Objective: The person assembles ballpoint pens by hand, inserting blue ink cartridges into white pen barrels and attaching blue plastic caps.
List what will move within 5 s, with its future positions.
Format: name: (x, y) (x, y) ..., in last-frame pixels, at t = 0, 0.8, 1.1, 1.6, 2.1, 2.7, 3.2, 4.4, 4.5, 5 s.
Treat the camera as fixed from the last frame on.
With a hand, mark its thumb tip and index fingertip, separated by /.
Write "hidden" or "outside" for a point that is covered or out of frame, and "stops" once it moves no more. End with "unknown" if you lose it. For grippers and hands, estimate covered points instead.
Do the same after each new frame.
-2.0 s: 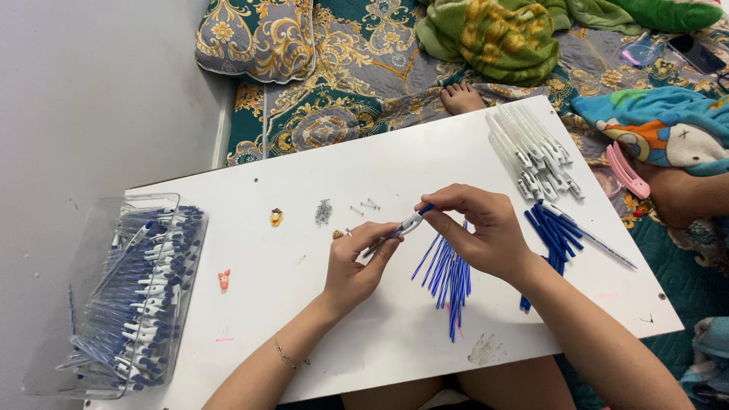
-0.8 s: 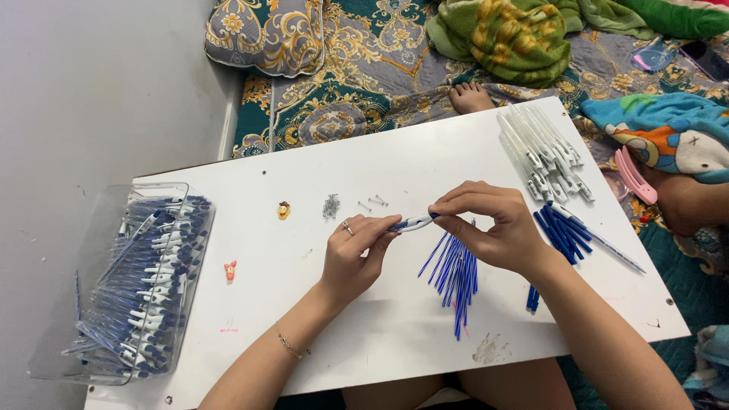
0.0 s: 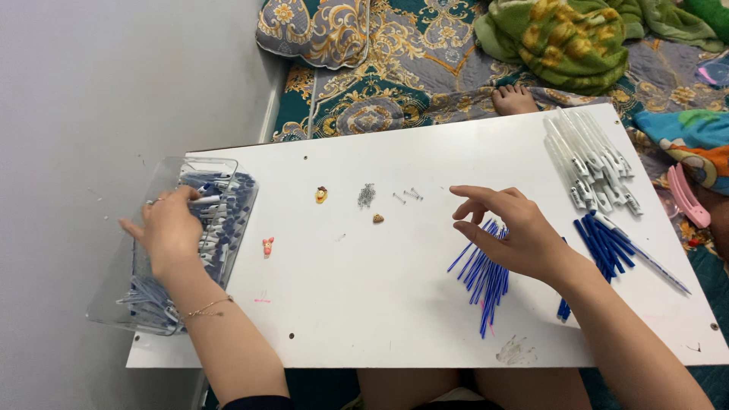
blue ink cartridge: hidden hidden hidden (470, 205) (461, 198) (440, 202) (435, 193) (391, 190) (396, 188) (416, 195)
left hand: (171, 223)/(200, 199) (370, 189)/(376, 184) (390, 198)/(395, 202) (416, 214)/(423, 210) (423, 217)/(427, 213) (428, 221)/(431, 217) (428, 222)/(431, 220) (424, 209)/(423, 202) (424, 210)/(425, 205) (443, 235)/(448, 214)
right hand: (460, 228)/(452, 192) (456, 259)/(446, 252) (456, 261)/(456, 262) (477, 202)/(471, 186) (473, 196)/(465, 191) (451, 212)/(447, 190) (571, 176)/(595, 170) (440, 223)/(440, 214) (440, 222)/(439, 213) (447, 222)/(442, 217)

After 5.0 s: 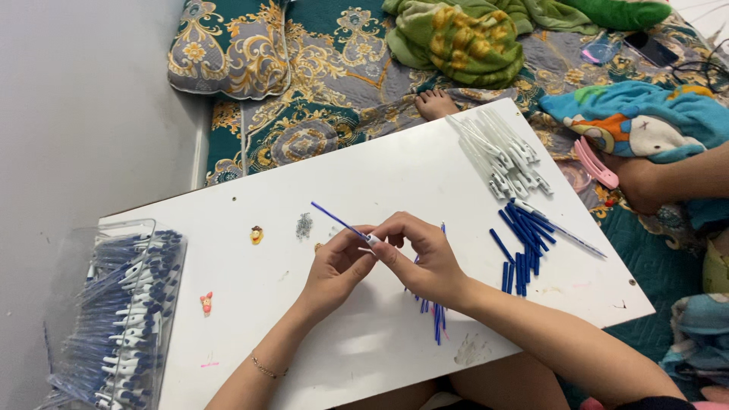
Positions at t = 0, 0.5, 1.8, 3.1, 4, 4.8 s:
blue ink cartridge: (342, 222) (362, 196) hidden hidden hidden hidden
blue plastic pen cap: hidden hidden (410, 227) (404, 223) (398, 235) (397, 231)
left hand: (377, 255)/(380, 232) (375, 254)/(376, 243) (373, 247)/(381, 235) (366, 243)/(376, 233) (359, 245)/(365, 236) (361, 244)/(367, 234)
right hand: (373, 245)/(369, 240) (434, 212)/(445, 214) (423, 222)/(419, 220) (415, 218)/(405, 214) (422, 220)/(408, 234) (416, 218)/(401, 226)

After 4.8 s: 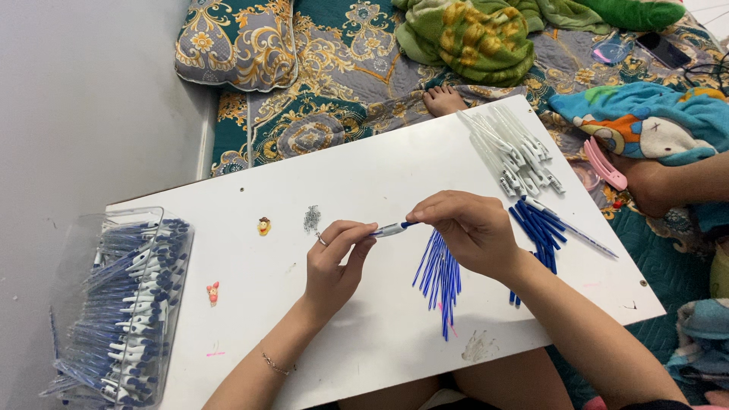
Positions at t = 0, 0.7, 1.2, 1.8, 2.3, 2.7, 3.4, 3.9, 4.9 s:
white and clear pen barrel: (380, 232) (379, 230) (253, 196) (129, 235) (102, 255) stops
blue plastic pen cap: (409, 223) (403, 222) (299, 193) hidden hidden hidden hidden hidden hidden
blue ink cartridge: hidden hidden hidden hidden hidden (417, 270) (401, 219) (393, 226) (343, 215)
left hand: (369, 237)/(376, 227) (365, 235)/(372, 223) (233, 213)/(264, 185) (110, 261)/(121, 230) (342, 228)/(340, 232) (355, 230)/(355, 224) (388, 252)/(393, 246) (392, 255)/(397, 248) (372, 235)/(377, 225)
right hand: (428, 210)/(413, 218) (409, 221)/(398, 214) (400, 236)/(382, 203) (392, 262)/(379, 256) (424, 283)/(416, 283) (418, 277)/(414, 278) (410, 208)/(405, 203) (405, 225)/(396, 207) (465, 166)/(468, 160)

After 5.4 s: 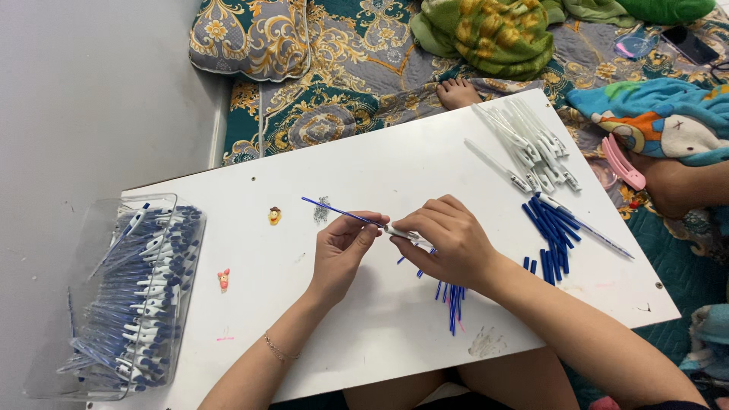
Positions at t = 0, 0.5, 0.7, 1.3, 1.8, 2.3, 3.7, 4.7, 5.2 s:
blue ink cartridge: (341, 212) (348, 218) (354, 211) (415, 202) hidden hidden hidden hidden hidden
white and clear pen barrel: (410, 237) (397, 245) (393, 246) (404, 228) (382, 219) (387, 226) (381, 229) (384, 229) (384, 223)
blue plastic pen cap: hidden hidden hidden hidden hidden hidden (441, 206) (421, 211) (416, 211)
left hand: (376, 227)/(382, 216) (386, 237)/(392, 226) (382, 237)/(392, 222) (401, 252)/(413, 243) (384, 238)/(392, 223) (391, 243)/(393, 233) (387, 234)/(386, 226) (384, 234)/(384, 226) (375, 229)/(378, 222)
right hand: (395, 233)/(393, 229) (388, 249)/(388, 234) (385, 253)/(387, 237) (410, 230)/(409, 214) (527, 215)/(546, 210) (552, 220)/(543, 218) (455, 203)/(455, 190) (429, 210)/(420, 201) (422, 212)/(413, 204)

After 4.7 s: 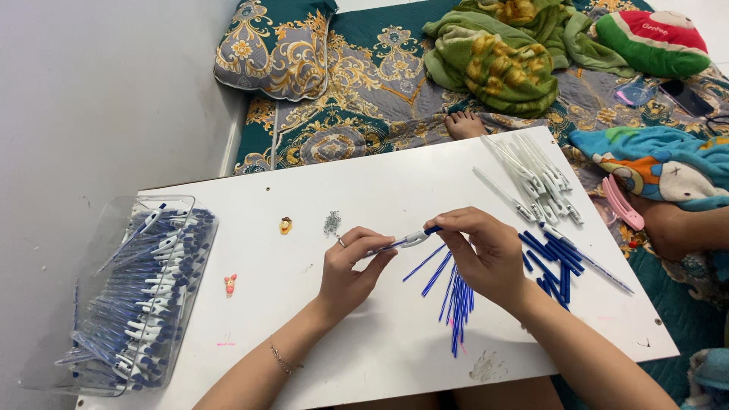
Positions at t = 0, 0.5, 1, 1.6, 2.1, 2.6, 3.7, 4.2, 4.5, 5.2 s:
white and clear pen barrel: (395, 244) (395, 238) (394, 235) (149, 222) hidden hidden hidden hidden hidden hidden
blue ink cartridge: (425, 262) (425, 262) (425, 262) (425, 262) (425, 262) (413, 277) (429, 234) (422, 242) (409, 236) (349, 210)
white and clear pen barrel: (505, 195) (505, 195) (505, 195) (505, 195) (505, 195) (505, 195) (505, 195) (505, 195) (505, 195) (424, 278)
small metal spring: hidden hidden hidden (353, 249) (353, 249) (353, 249) (393, 252) (395, 257) hidden hidden
left hand: (393, 250)/(395, 241) (386, 244)/(389, 238) (381, 237)/(388, 231) (131, 252)/(142, 237) (148, 257)/(142, 219) (149, 245)/(148, 210) (392, 254)/(392, 255) (393, 256)/(395, 256) (396, 257)/(403, 244) (355, 221)/(363, 220)
right hand: (441, 228)/(433, 219) (433, 230)/(426, 222) (429, 231)/(419, 215) (418, 278)/(403, 267) (414, 278)/(405, 272) (415, 277)/(414, 277) (439, 231)/(440, 222) (428, 240)/(427, 231) (418, 249)/(415, 217) (419, 275)/(415, 274)

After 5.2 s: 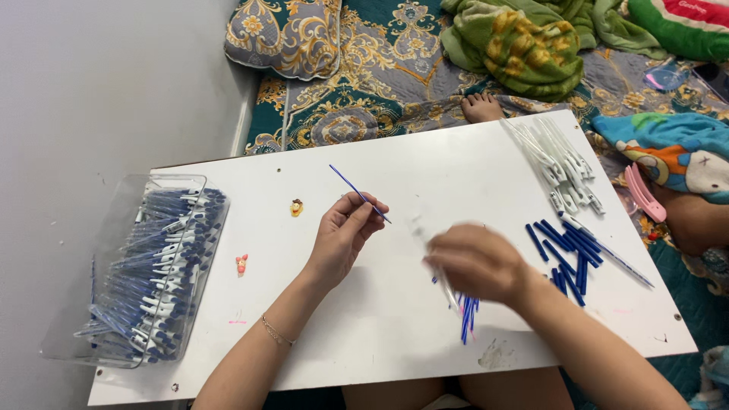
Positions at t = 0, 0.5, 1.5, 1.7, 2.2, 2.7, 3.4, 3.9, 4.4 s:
blue ink cartridge: (360, 194) (359, 194) (368, 185) (364, 175) hidden hidden hidden hidden hidden
white and clear pen barrel: (436, 265) (420, 270) (407, 251) (385, 243) (386, 224) (401, 242) (395, 245) (399, 252) (404, 254)
blue plastic pen cap: hidden hidden hidden hidden (517, 225) (449, 246) (443, 246) (439, 251) (446, 252)
left hand: (367, 205)/(374, 204) (365, 204)/(374, 201) (387, 225)/(401, 206) (373, 219)/(385, 191) (386, 233)/(394, 212) (408, 245)/(420, 233) (397, 239)/(388, 254) (400, 245)/(394, 261) (404, 247)/(399, 263)
right hand: (431, 262)/(427, 261) (417, 283)/(420, 281) (412, 258)/(409, 269) (456, 220)/(462, 210) (527, 233)/(537, 238) (452, 250)/(457, 242) (452, 251)/(454, 245) (441, 254)/(440, 246) (450, 253)/(450, 247)

